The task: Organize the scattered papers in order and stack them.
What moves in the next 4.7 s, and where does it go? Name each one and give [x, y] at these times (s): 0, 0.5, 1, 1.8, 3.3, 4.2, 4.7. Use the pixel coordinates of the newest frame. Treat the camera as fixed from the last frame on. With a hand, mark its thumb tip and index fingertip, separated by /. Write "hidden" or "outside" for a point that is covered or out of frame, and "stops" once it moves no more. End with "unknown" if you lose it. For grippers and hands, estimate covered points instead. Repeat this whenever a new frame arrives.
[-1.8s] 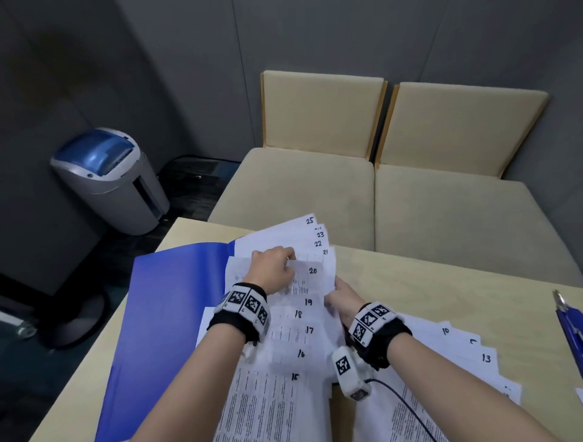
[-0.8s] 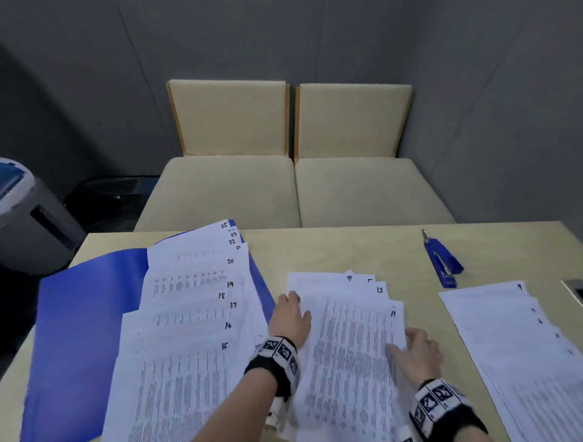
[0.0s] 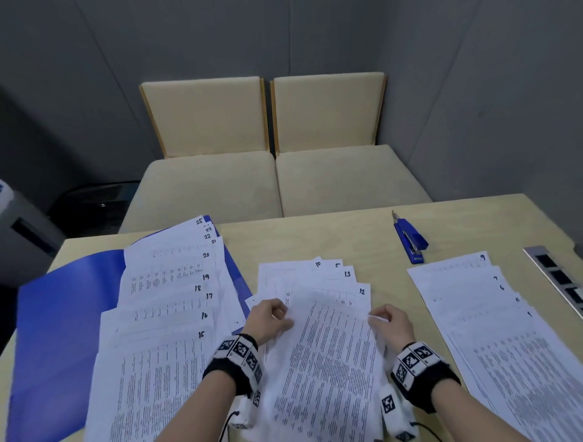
printed pages numbered 11 to 13: [326, 365] [331, 368] [323, 368] [332, 365] [329, 352] [327, 350] [314, 350]
left hand: [293, 320]/[287, 317] [292, 302]/[281, 298] [281, 294]/[273, 306] [297, 326]/[298, 320] [276, 286]/[274, 277] [286, 291]/[270, 280] [269, 303]/[265, 277]
right hand: [372, 319]/[372, 319] [366, 334]/[367, 322] [364, 336]/[367, 331] [369, 314]/[372, 313] [359, 308]/[366, 297] [357, 308]/[364, 298] [344, 296]/[343, 291]

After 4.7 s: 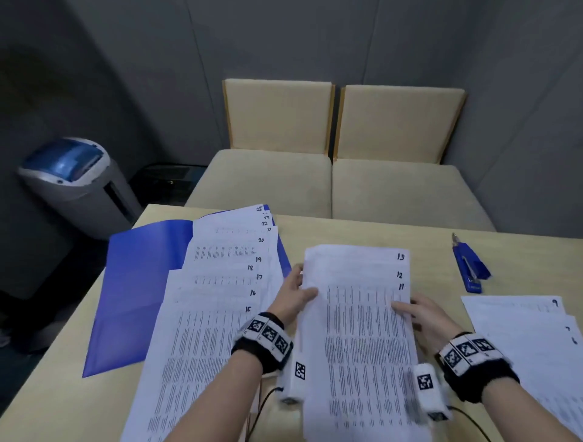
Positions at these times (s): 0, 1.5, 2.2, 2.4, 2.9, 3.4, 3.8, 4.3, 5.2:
printed pages numbered 11 to 13: [360, 344] [189, 382] [206, 388] [206, 388] [206, 388] [201, 396] [196, 394] [208, 393] [185, 348]
printed page numbered 14: hidden [351, 349] [361, 355] [362, 357] [359, 357] [353, 272] [281, 300] [226, 368] hidden
printed page numbered 10: hidden hidden hidden hidden hidden [304, 369] [304, 369] [304, 369] [386, 353]
left hand: [318, 293]/[316, 270] [217, 332]/[212, 293] [342, 326]/[331, 286] [342, 311]/[336, 287] [247, 304]/[253, 290] [220, 339]/[226, 313] [212, 331]/[218, 321] [207, 337]/[218, 317] [323, 311]/[318, 287]
right hand: [390, 305]/[389, 300] [382, 324]/[374, 307] [398, 362]/[405, 338] [397, 362]/[407, 334] [396, 310]/[392, 306] [390, 290]/[391, 289] [319, 296]/[320, 286] [256, 347]/[256, 342] [391, 361]/[409, 339]

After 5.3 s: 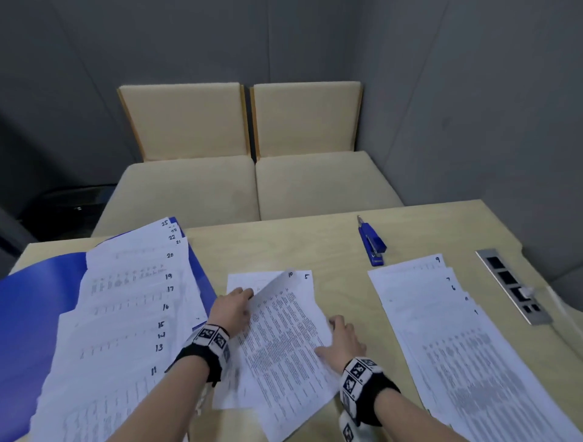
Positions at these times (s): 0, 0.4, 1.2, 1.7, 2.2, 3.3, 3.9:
printed page numbered 10: [287, 351] [329, 306] [336, 300] [381, 273] [407, 291] stops
printed page numbered 5: [262, 335] [262, 335] [262, 335] [262, 335] [262, 335] [285, 346] [351, 254]
stack of printed pages numbered from 1: [460, 351] [460, 351] [460, 351] [463, 345] [452, 335] [458, 352] [459, 351]
left hand: [246, 307]/[249, 299] [288, 303]/[270, 295] [304, 298]/[298, 288] [359, 269]/[356, 258] [363, 269]/[373, 286] [268, 318]/[241, 311] [326, 240]/[319, 234]
right hand: [319, 346]/[329, 327] [356, 319]/[353, 318] [418, 281]/[402, 275] [421, 275]/[423, 277] [419, 266]/[401, 255] [454, 327]/[442, 293] [474, 319]/[476, 310]

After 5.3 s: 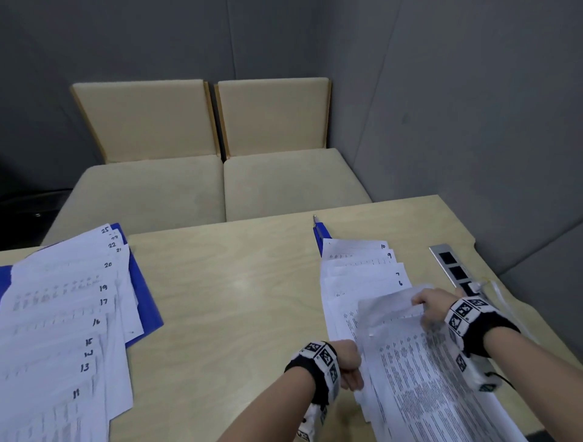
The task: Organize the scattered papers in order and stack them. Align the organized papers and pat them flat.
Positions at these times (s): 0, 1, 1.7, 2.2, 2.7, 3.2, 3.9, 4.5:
stack of printed pages numbered up to 25: [62, 335] [28, 384] [42, 376] [46, 370] [60, 355] [73, 339] [63, 331] [76, 332]
printed pages numbered 11 to 13: [41, 410] outside outside [57, 433] [72, 396] hidden hidden hidden
stack of printed pages numbered from 1: [410, 346] [379, 298] stops
left hand: [354, 365]/[356, 384] [62, 378]/[33, 379] [11, 368]/outside [17, 364]/outside [21, 367]/[6, 359] [45, 356]/[28, 345] [20, 342]/[14, 340] [42, 332]/[33, 328]
right hand: [424, 323]/[410, 301] [219, 317]/[215, 301] [118, 413]/[148, 379] [128, 408]/[138, 386] [130, 348]/[142, 327] [127, 309]/[149, 292] [116, 306]/[130, 293] [126, 308]/[128, 301]

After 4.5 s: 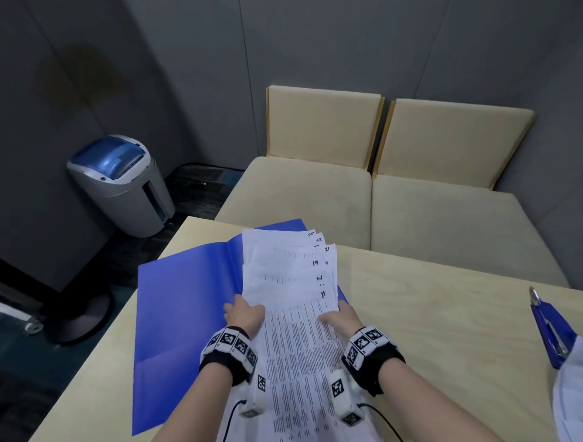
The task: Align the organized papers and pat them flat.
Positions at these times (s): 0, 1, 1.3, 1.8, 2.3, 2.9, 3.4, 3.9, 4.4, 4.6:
stack of printed pages numbered up to 25: [293, 333] [378, 361] [414, 324] [482, 282] [493, 282] [473, 290] [494, 324] [407, 391] [419, 386] [496, 309]
open blue folder: [220, 314] [230, 334] [242, 309] stops
left hand: [254, 313]/[243, 304] [277, 385]/[266, 332] [361, 312]/[328, 272] [415, 299]/[431, 298] [430, 293]/[433, 278] [437, 272]/[412, 247] [478, 300]/[478, 230] [372, 375]/[365, 342] [380, 364]/[380, 325] [426, 306]/[427, 270]
right hand: [322, 320]/[321, 313] [434, 374]/[426, 349] [478, 335]/[478, 304] [576, 325]/[576, 298] [567, 334]/[568, 307] [535, 327]/[534, 312] [521, 340]/[524, 311] [460, 440]/[457, 410] [479, 411]/[473, 387] [556, 352]/[571, 331]

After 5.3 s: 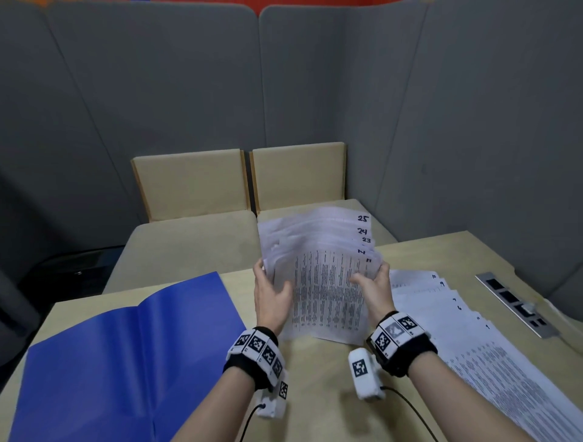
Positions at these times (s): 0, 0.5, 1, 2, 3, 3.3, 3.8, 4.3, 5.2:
stack of printed pages numbered up to 25: [322, 278] [318, 274] [316, 281] [325, 351] [325, 351] [325, 351] [325, 351] [325, 351] hidden
stack of printed pages numbered from 1: [474, 355] [474, 355] [474, 355] [469, 362] [466, 314] [508, 240] [491, 248] [482, 271] [337, 355]
left hand: [288, 280]/[265, 258] [279, 275]/[273, 263] [285, 288]/[280, 280] [387, 330]/[368, 314] [414, 302]/[399, 280] [413, 258]/[415, 237] [412, 266]/[406, 257] [416, 273]/[401, 259] [283, 353]/[268, 342]
right hand: [349, 280]/[366, 258] [348, 272]/[357, 257] [349, 277]/[357, 261] [515, 383]/[524, 356] [467, 329]/[465, 325] [507, 255]/[479, 246] [482, 259]/[478, 250] [469, 275]/[478, 257] [355, 341]/[348, 335]

